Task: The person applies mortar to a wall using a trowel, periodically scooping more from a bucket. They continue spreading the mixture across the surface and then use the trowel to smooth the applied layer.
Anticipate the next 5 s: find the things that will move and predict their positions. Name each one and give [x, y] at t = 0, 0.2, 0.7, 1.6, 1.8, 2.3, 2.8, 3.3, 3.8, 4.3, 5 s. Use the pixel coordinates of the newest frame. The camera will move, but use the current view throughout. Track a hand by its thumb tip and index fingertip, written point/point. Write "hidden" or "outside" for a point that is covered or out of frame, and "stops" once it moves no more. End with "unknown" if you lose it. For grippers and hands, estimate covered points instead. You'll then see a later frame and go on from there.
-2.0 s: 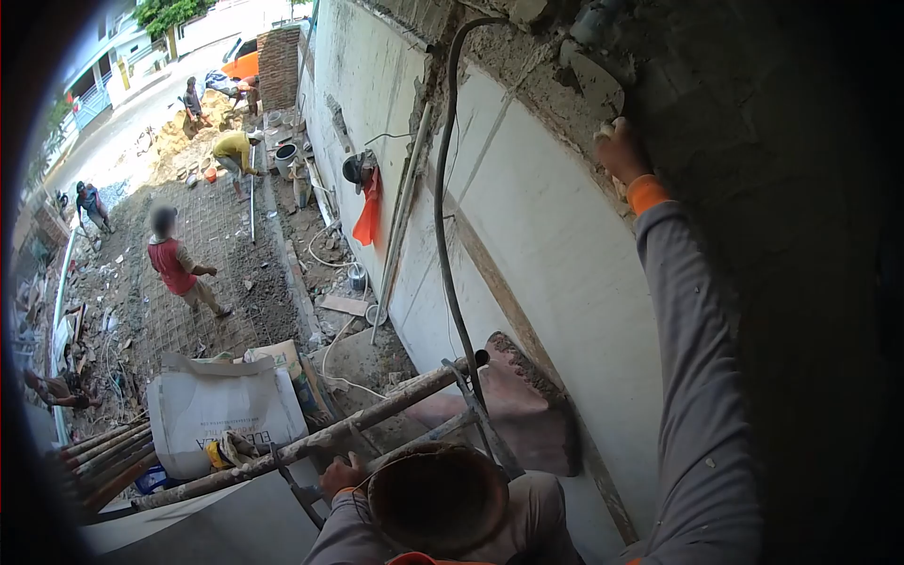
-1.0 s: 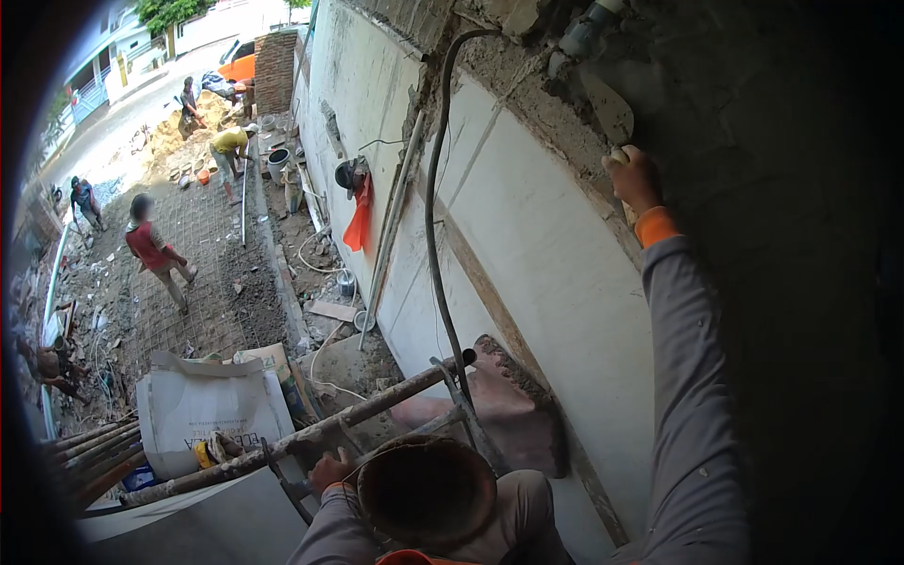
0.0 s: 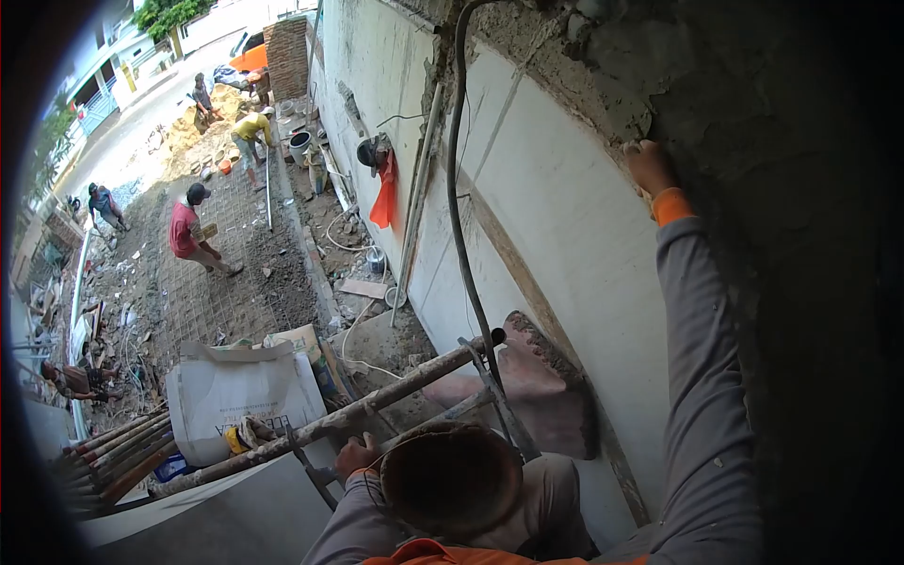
pointed steel trowel with wooden handle: [631, 124] [622, 122] [613, 69] [621, 90] [610, 86] [636, 113] [701, 152] [645, 418] [539, 502] [486, 473] [491, 487]
right hand: [625, 146]/[632, 157] [618, 155]/[631, 157] [599, 104]/[607, 106] [615, 136]/[633, 128] [597, 110]/[604, 120] [625, 147]/[636, 154] [688, 196]/[690, 208] [620, 488]/[634, 471] [551, 527]/[556, 516] [497, 489]/[502, 482] [510, 495]/[515, 489]

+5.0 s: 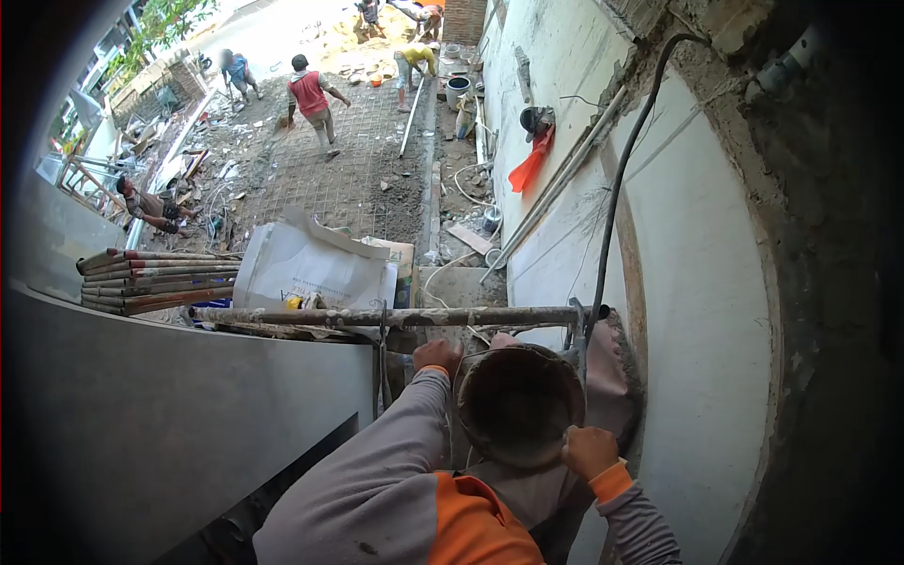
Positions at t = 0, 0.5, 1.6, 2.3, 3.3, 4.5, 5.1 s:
pointed steel trowel with wooden handle: [554, 429] [537, 445] [573, 414] [530, 438] [540, 432] [618, 378] [832, 115]
right hand: [566, 443]/[572, 441] [548, 460]/[553, 450] [586, 434]/[588, 430] [540, 456]/[547, 451] [558, 447]/[563, 445] [647, 434]/[661, 415] [832, 131]/[835, 146]

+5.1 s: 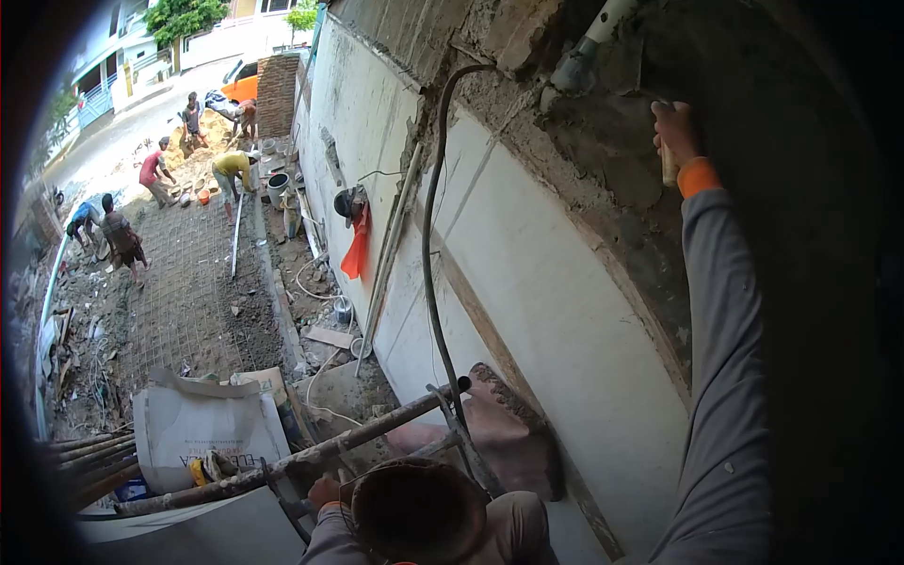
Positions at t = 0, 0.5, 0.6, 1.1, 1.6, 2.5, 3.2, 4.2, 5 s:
pointed steel trowel with wooden handle: [646, 85] [609, 102] [610, 93] [657, 97] [608, 72] [590, 110] [678, 106] [618, 76] [721, 107]
right hand: [648, 103]/[654, 116] [629, 117]/[638, 128] [630, 109]/[638, 122] [684, 109]/[696, 124] [648, 104]/[661, 110] [601, 165]/[603, 174] [673, 140]/[677, 146] [606, 106]/[608, 110] [698, 145]/[709, 146]

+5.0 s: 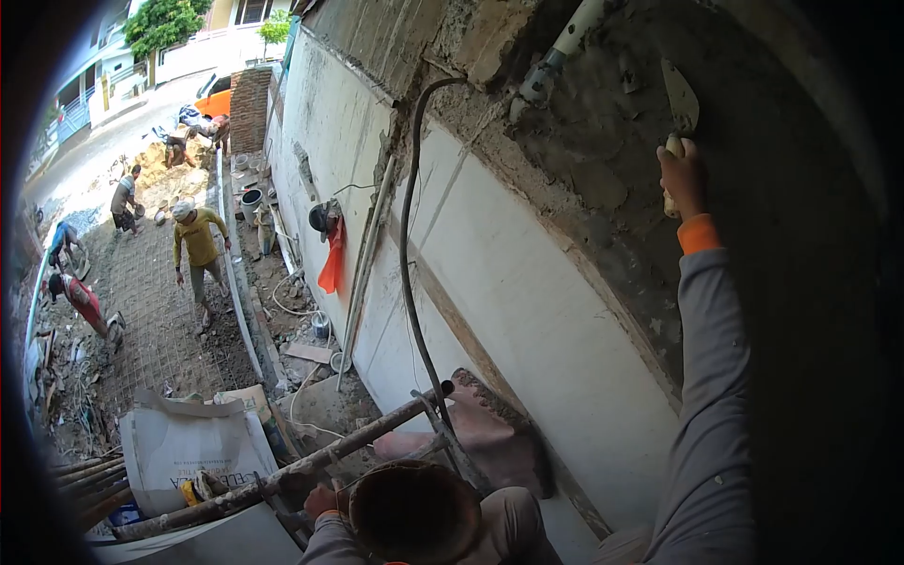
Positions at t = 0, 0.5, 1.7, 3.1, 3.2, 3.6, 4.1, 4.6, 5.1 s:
pointed steel trowel with wooden handle: [682, 110] [706, 139] [649, 115] [769, 159] [769, 199] [474, 510] [657, 483] [671, 509] [677, 508]
left hand: [335, 481]/[325, 492] [335, 481]/[324, 491] [334, 481]/[324, 492] [334, 480]/[324, 489] [333, 480]/[324, 489] [337, 482]/[319, 485] [344, 482]/[321, 476] [354, 491]/[330, 480] [372, 498]/[347, 485]
right hand: [660, 147]/[671, 147] [691, 177]/[691, 182] [645, 156]/[649, 161] [760, 208]/[759, 217] [753, 275]/[752, 269] [512, 549]/[515, 533] [662, 524]/[670, 515] [670, 553]/[678, 542] [671, 552]/[680, 543]

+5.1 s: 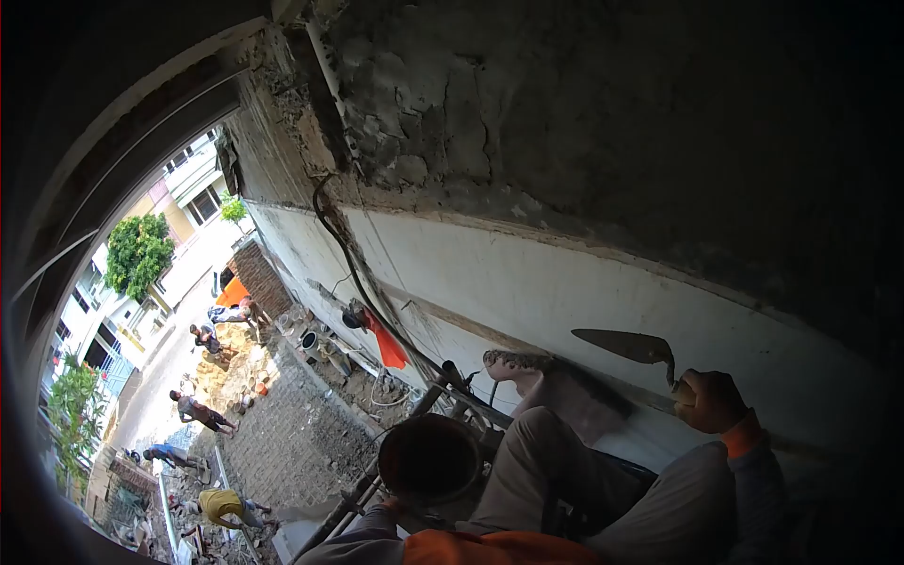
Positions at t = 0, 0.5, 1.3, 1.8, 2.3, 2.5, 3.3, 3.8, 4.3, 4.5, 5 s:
pointed steel trowel with wooden handle: [643, 349] [655, 342] [659, 344] [665, 341] [668, 342] [671, 347] [663, 358] [628, 311] [630, 332] [634, 328] [637, 327]
left hand: [426, 474]/[408, 473] [438, 467]/[420, 464] [450, 450]/[431, 443] [436, 468]/[418, 459] [420, 491]/[402, 482] [417, 495]/[398, 486] [413, 517]/[397, 497] stops
right hand: [681, 404]/[688, 388] [686, 404]/[694, 385] [689, 410]/[697, 389] [693, 411]/[703, 388] [699, 406]/[707, 391] [698, 413]/[706, 396] [694, 423]/[701, 404] [672, 356]/[673, 343] [671, 379]/[674, 364] stops

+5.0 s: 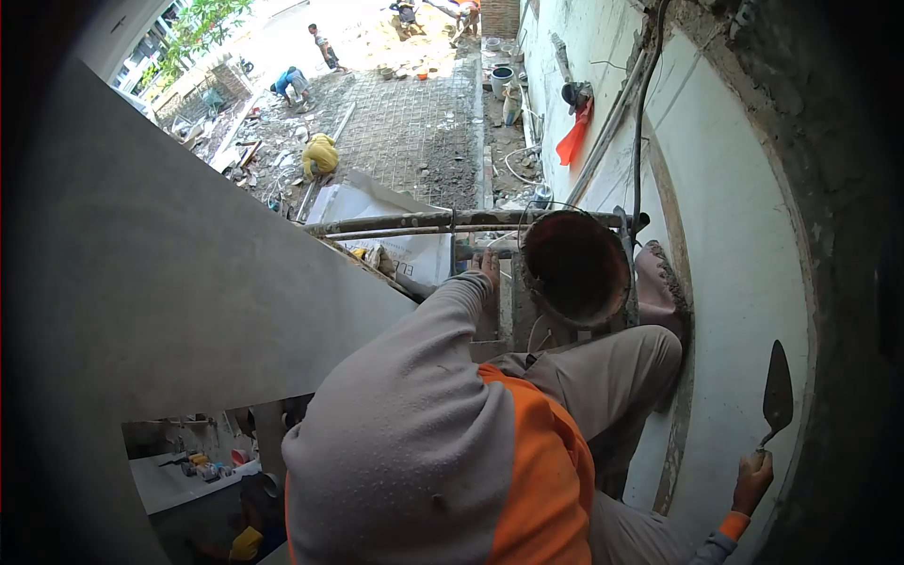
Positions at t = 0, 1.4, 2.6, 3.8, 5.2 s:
pointed steel trowel with wooden handle: [777, 404] [776, 403] [783, 431] [788, 431] [790, 440]
left hand: [489, 278]/[493, 259] [487, 281]/[492, 257] [481, 304]/[489, 253] [485, 283]/[493, 249] [478, 303]/[490, 265]
right hand: [747, 459]/[757, 457] [746, 460]/[757, 459] [747, 480]/[758, 479] stops

